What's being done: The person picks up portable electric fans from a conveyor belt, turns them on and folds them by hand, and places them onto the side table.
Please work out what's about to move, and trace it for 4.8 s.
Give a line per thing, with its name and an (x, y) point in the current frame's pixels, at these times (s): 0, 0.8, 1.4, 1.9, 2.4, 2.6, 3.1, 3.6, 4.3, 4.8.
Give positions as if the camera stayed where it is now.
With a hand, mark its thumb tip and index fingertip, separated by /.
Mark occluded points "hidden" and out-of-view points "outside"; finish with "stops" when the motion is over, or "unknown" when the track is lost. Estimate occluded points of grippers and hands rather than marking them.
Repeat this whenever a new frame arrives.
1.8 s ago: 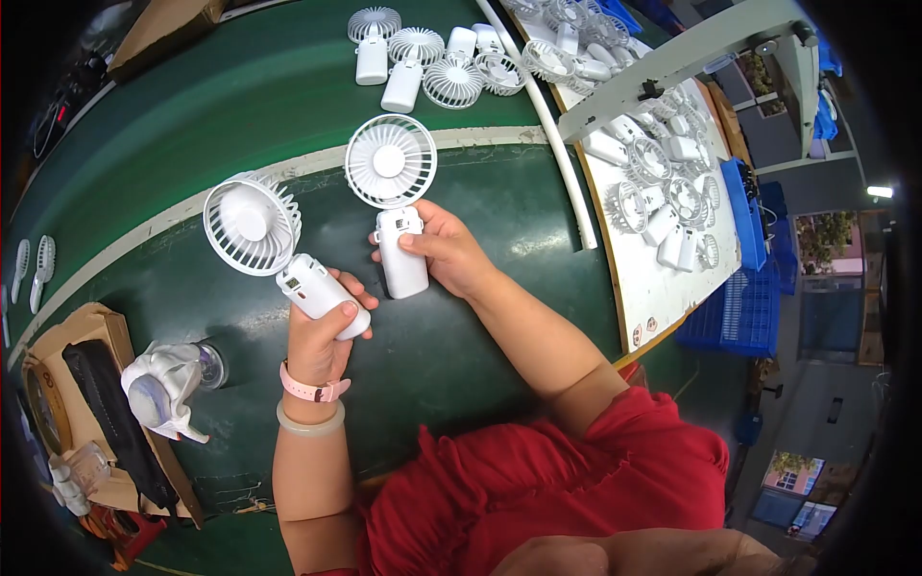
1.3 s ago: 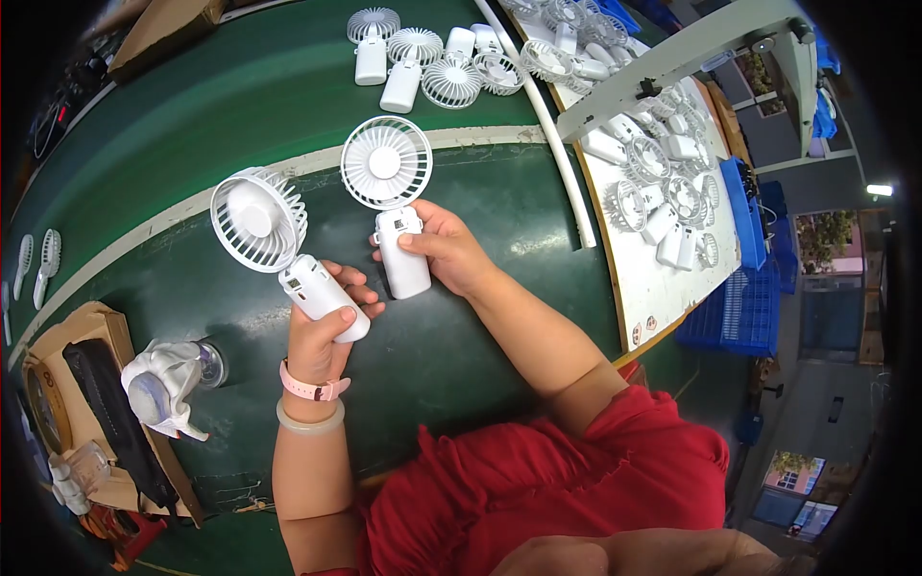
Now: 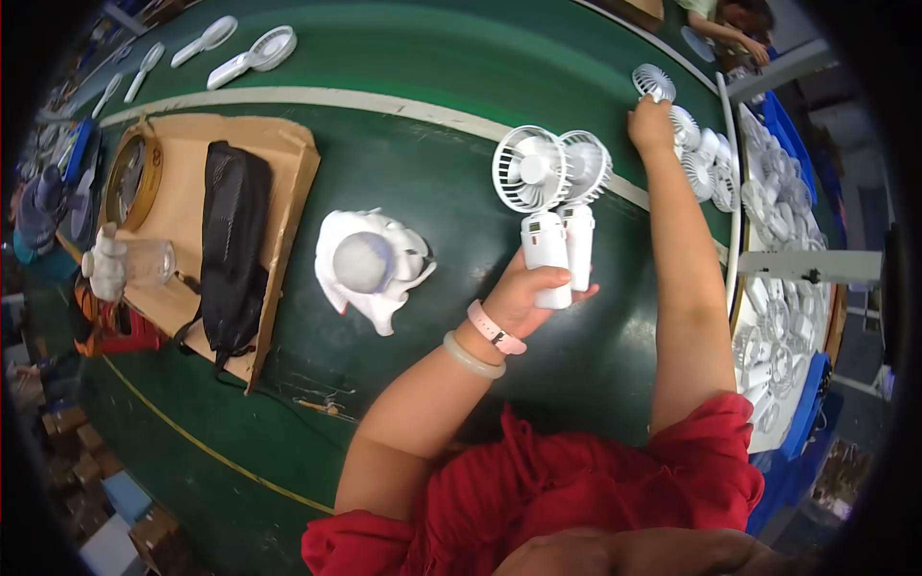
white handheld fan: (539, 216) (553, 222) (546, 236) (519, 224) (519, 235) (522, 232) (523, 229) (549, 235) (675, 330) (740, 367)
white handheld fan: (579, 206) (591, 204) (626, 221) (583, 195) (578, 200) (579, 198) (589, 196) (634, 231) (664, 268) (729, 323)
white handheld fan: (654, 89) (660, 223) (601, 217) (574, 186) (569, 195) (568, 195) (569, 190) (598, 216) (691, 293) (742, 347)
white handheld fan: (681, 132) (681, 132) (681, 132) (685, 137) (668, 114) stops
white handheld fan: (700, 164) (700, 164) (700, 164) (700, 164) (700, 164) (696, 164) (705, 128) (688, 270) (758, 379) (758, 379)
left hand: (567, 276)/(570, 231) (575, 283)/(574, 221) (581, 310)/(575, 242) (571, 286)/(552, 218) (574, 294)/(541, 226) (578, 291)/(543, 225) (573, 291)/(552, 221) (556, 311)/(594, 248) (613, 388)/(650, 322) (608, 349)/(629, 326)
right hand: (630, 110)/(645, 102) (650, 250)/(645, 219) (609, 244)/(603, 222) (638, 158)/(644, 156) (704, 127)/(713, 133) (688, 123)/(699, 131) (719, 110)/(727, 115) (701, 296)/(704, 292) (668, 365)/(647, 293) (743, 385)/(726, 348)

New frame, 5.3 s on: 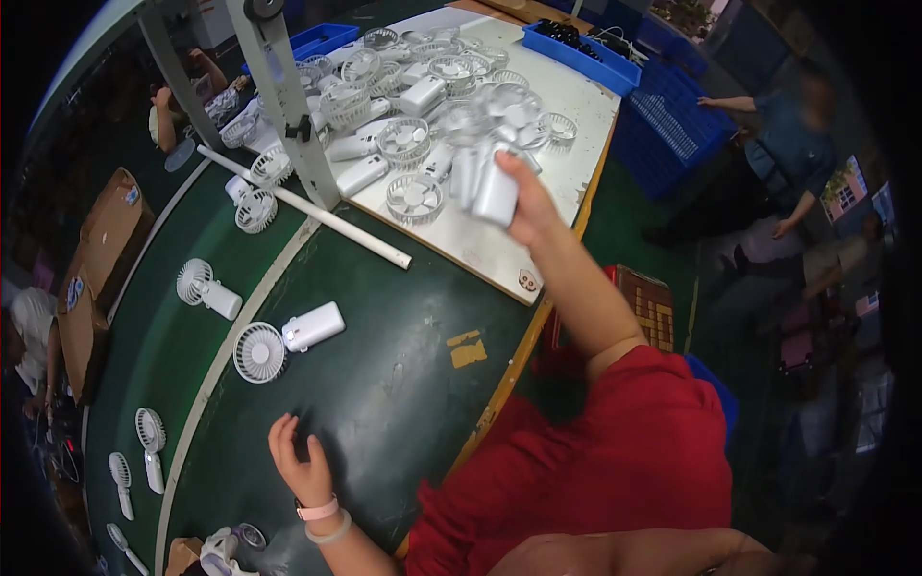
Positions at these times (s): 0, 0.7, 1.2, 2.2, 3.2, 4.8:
white handheld fan: (501, 151) (482, 62) (454, 72) hidden hidden hidden
white handheld fan: (461, 156) (445, 78) hidden hidden hidden hidden
white handheld fan: (480, 151) (463, 58) hidden hidden hidden hidden
white handheld fan: (206, 289) (206, 289) (206, 289) (262, 212) (345, 271) hidden
white handheld fan: (285, 341) (281, 338) (271, 355) (229, 420) (235, 410) (226, 423)
left hand: (310, 441)/(296, 421) (338, 347)/(333, 320) (304, 393)/(278, 378) (253, 429)/(230, 406) (247, 424)/(237, 408) (224, 444)/(225, 412)
right hand: (502, 152)/(476, 152) (484, 51)/(488, 55) (458, 82)/(459, 70) (257, 270)/(250, 238) (330, 325)/(311, 301) unknown

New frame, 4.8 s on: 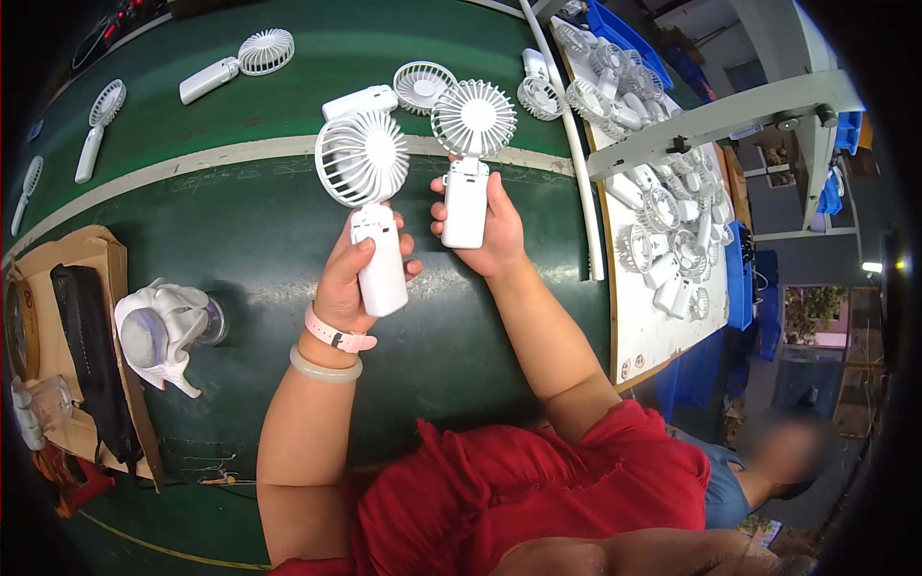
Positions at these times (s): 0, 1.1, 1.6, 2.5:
left hand: (365, 228)/(391, 197) (417, 251)/(393, 214) (388, 224)/(386, 210) (420, 258)/(398, 210)

